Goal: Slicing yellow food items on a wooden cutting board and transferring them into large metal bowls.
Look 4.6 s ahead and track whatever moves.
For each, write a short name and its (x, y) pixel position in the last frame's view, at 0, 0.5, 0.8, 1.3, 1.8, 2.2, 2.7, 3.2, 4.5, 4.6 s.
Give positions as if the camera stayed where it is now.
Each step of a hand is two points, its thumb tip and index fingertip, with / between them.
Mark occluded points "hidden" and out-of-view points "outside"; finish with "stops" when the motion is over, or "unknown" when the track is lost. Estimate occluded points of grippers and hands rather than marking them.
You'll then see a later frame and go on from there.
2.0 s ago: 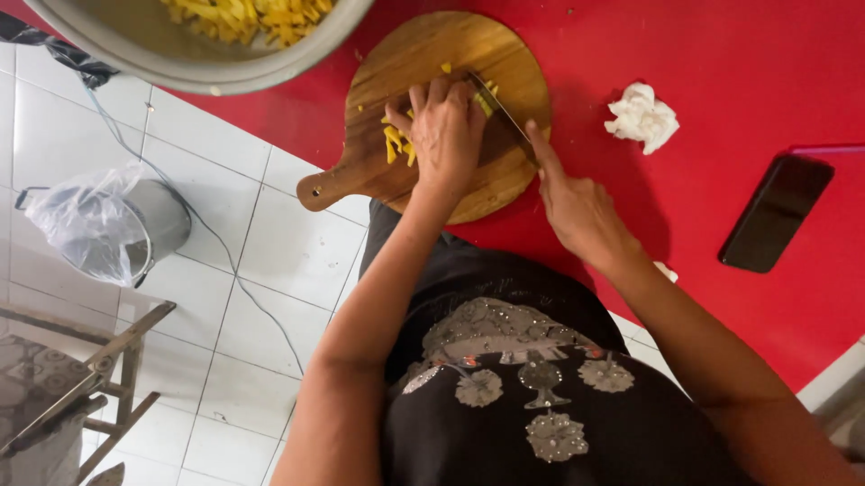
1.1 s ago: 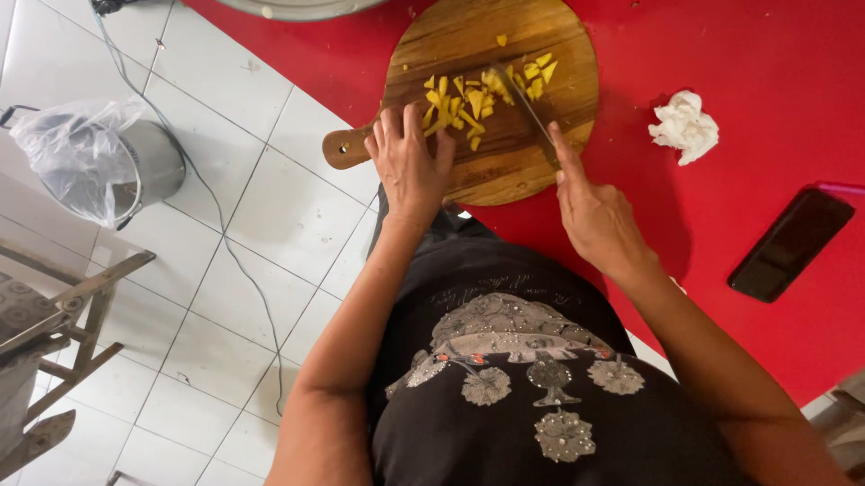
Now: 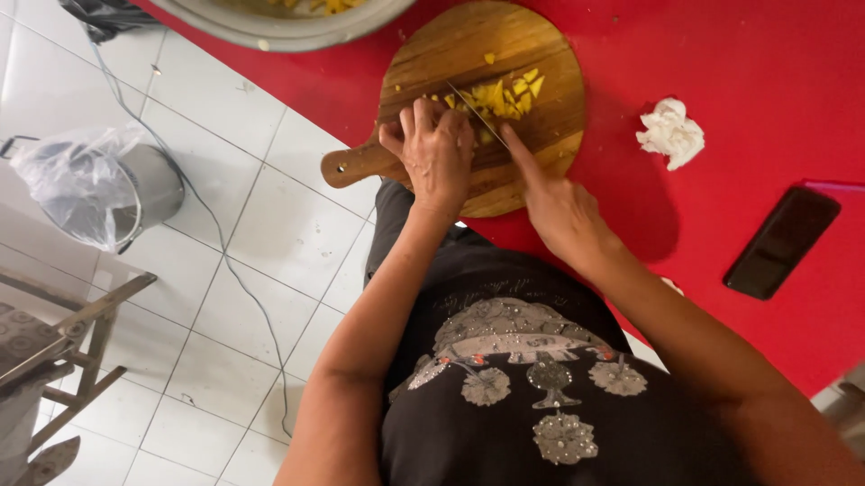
kitchen knife: (485, 121) (547, 112) (526, 116) (528, 110) (522, 105) (514, 97) (507, 109) (486, 124) (435, 152) (434, 152)
large handful of yellow food pieces: (491, 100) (511, 105) (508, 106) (502, 107) (502, 102) (500, 108) (503, 104) (479, 113) stops
left hand: (464, 123)/(460, 129) (501, 111)/(481, 97) (487, 105)/(478, 101) (493, 109)/(486, 101) (504, 105)/(489, 108) (500, 109)/(483, 103) (488, 106)/(484, 108) (431, 158)/(412, 144) (424, 152)/(417, 163) (426, 153)/(417, 162)
right hand: (534, 190)/(514, 133) (567, 186)/(571, 134) (558, 182)/(556, 131) (573, 174)/(560, 119) (567, 172)/(550, 115) (556, 160)/(539, 99) (557, 171)/(531, 114) (535, 180)/(512, 144) (492, 198)/(458, 156) (491, 197)/(460, 156)

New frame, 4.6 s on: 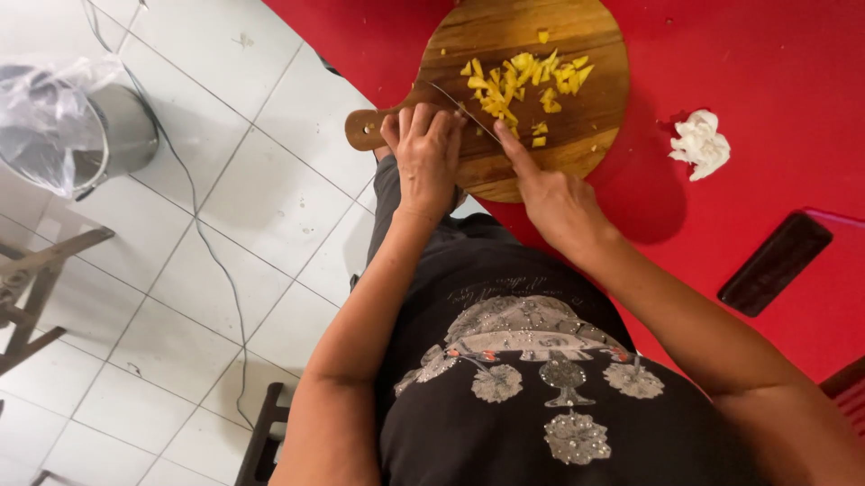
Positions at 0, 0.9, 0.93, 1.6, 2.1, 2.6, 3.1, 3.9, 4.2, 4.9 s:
kitchen knife: (474, 119) (525, 131) (520, 132) (524, 133) (528, 142) (483, 125) (481, 130) (387, 94) outside outside
round wooden cutting board: (522, 94) (522, 94) (522, 94) (522, 94) (522, 94) (522, 94) (521, 89) (442, 29) outside (242, 113)
large handful of yellow food pieces: (520, 85) (520, 85) (520, 85) (520, 85) (520, 85) (520, 85) (520, 85) (463, 11) outside hidden
left hand: (462, 120)/(452, 128) (478, 140)/(460, 123) (477, 140)/(458, 126) (484, 136)/(485, 127) (468, 81)/(462, 81) (460, 114)/(449, 122) (392, 150)/(380, 107) (285, 209)/(269, 219) (159, 127)/(115, 104) (87, 310)/(24, 304)
right hand: (527, 174)/(501, 127) (566, 191)/(552, 149) (562, 192)/(549, 149) (567, 188)/(548, 143) (558, 210)/(559, 165) (529, 180)/(508, 133) (530, 200)/(511, 152) (559, 165)/(476, 103) outside outside

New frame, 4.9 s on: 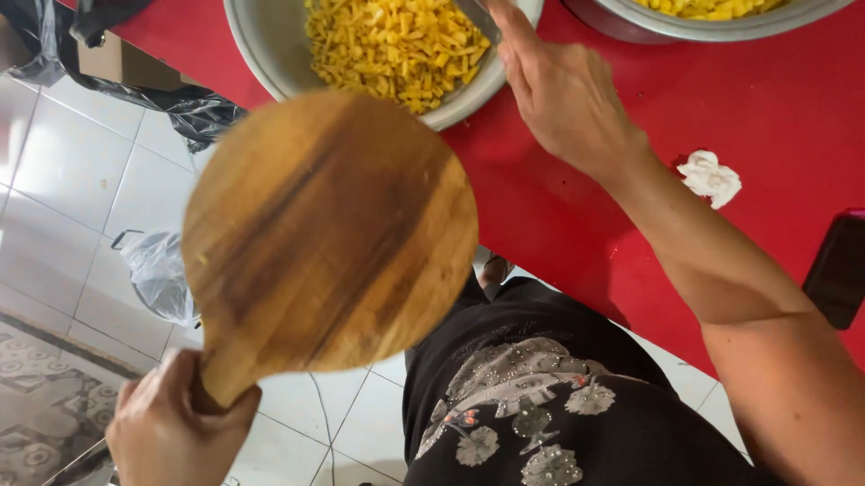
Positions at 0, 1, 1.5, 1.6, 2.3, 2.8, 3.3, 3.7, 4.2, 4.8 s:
kitchen knife: (478, 16) (547, 144) (570, 157) (568, 155) (595, 146) (557, 171) (557, 165) (547, 161) (578, 173) (565, 164)
round wooden cutting board: (331, 232) (536, 183) (548, 175) stops
small pinch of yellow food pieces: hidden hidden hidden hidden (569, 141) (535, 161) (542, 157) stops
left hand: (245, 390)/(209, 390) (459, 248)/(441, 220) outside unknown
right hand: (509, 53)/outside (573, 177)/(579, 163) (583, 182)/(585, 165) (584, 183)/(587, 165) (619, 184)/(608, 156) (608, 218)/(579, 179) (608, 210)/(580, 171) (595, 205)/(567, 169) (620, 218)/(595, 181) (609, 211)/(582, 175)

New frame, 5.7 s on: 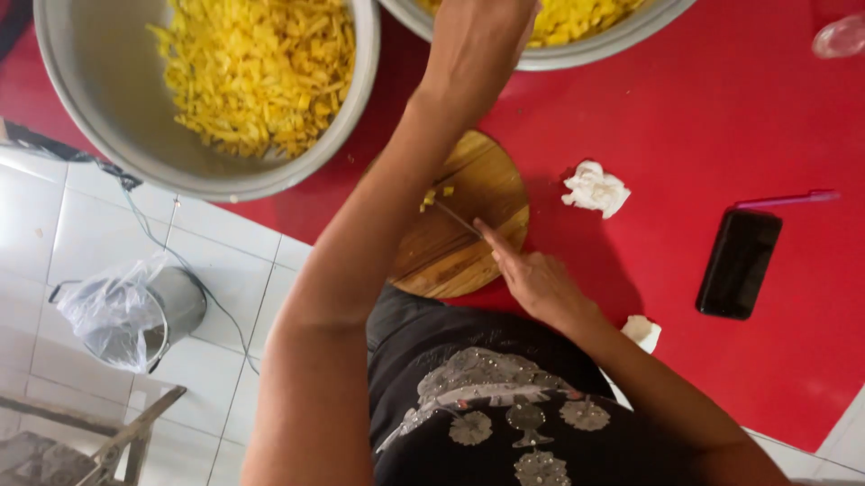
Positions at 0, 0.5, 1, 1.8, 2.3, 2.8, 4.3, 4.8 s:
kitchen knife: (459, 220) (459, 216) (446, 235) (442, 221) (436, 226) (456, 216) (464, 229) (434, 238)
right hand: (495, 261)/(480, 220) (501, 250)/(481, 223) (483, 261)/(477, 241) (483, 261)/(486, 254) (470, 264)/(486, 269) (492, 259)/(501, 257) (497, 267)/(506, 272) (469, 268)/(481, 280)

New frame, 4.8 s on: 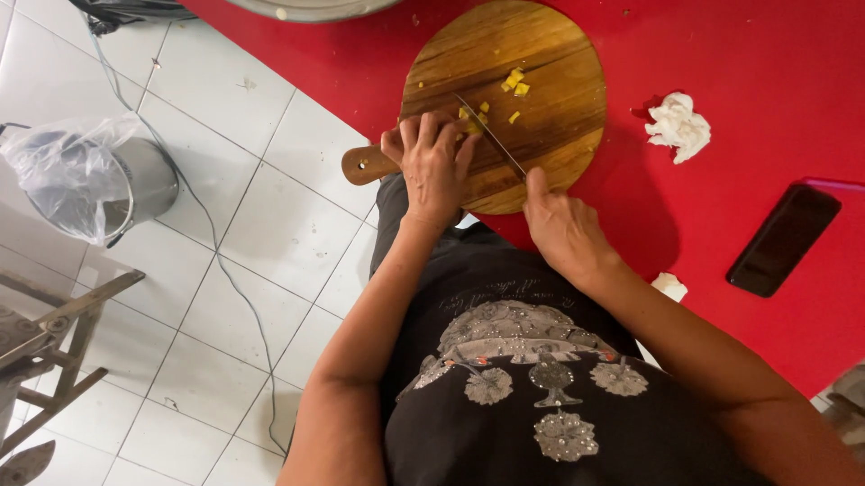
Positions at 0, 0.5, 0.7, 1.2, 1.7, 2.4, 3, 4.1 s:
kitchen knife: (497, 143) (494, 138) (519, 156) (477, 142) (508, 175) outside outside outside
round wooden cutting board: (503, 107) (503, 107) (503, 107) (502, 107) (511, 133) outside (167, 57) (484, 137)
small pinch of yellow food pieces: (515, 84) (515, 84) (515, 84) (515, 84) (526, 107) hidden hidden hidden
small bunch of yellow food pieces: (472, 119) (471, 111) (470, 108) (469, 109) (486, 140) outside hidden hidden
left hand: (477, 136)/(464, 129) (466, 124)/(453, 126) (462, 127)/(455, 133) (374, 168)/(377, 143) (400, 206)/(397, 174) (148, 198)/(97, 178) (121, 258)/(79, 260) (408, 215)/(379, 178)
right hand: (531, 184)/(536, 203) (534, 164)/(532, 216) (555, 198)/(559, 215) (516, 193)/(520, 190) (555, 227)/(561, 223) outside outside outside

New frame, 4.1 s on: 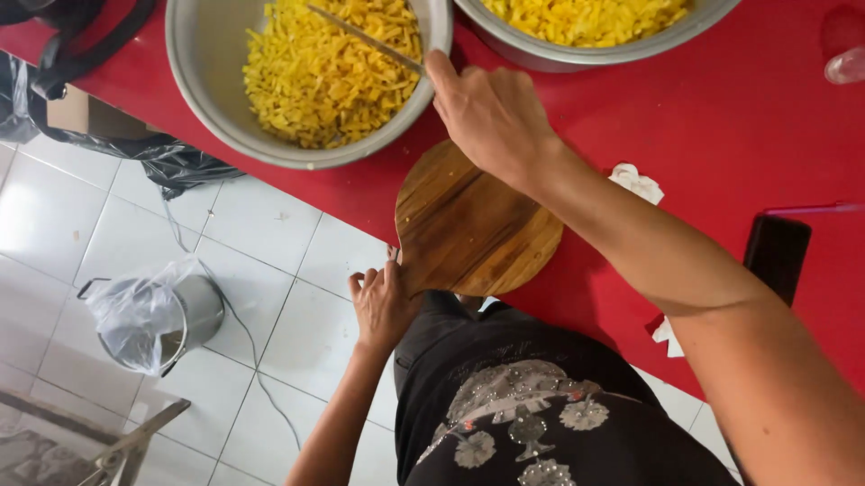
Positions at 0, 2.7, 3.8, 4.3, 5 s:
kitchen knife: (378, 45) (524, 189) (525, 180) (503, 187) (515, 196)
round wooden cutting board: (478, 216) (485, 189) stops
right hand: (445, 88)/(442, 65) (558, 220)/(558, 208) (563, 223)/(544, 187) (549, 228)/(524, 188) (563, 235)/(537, 200)

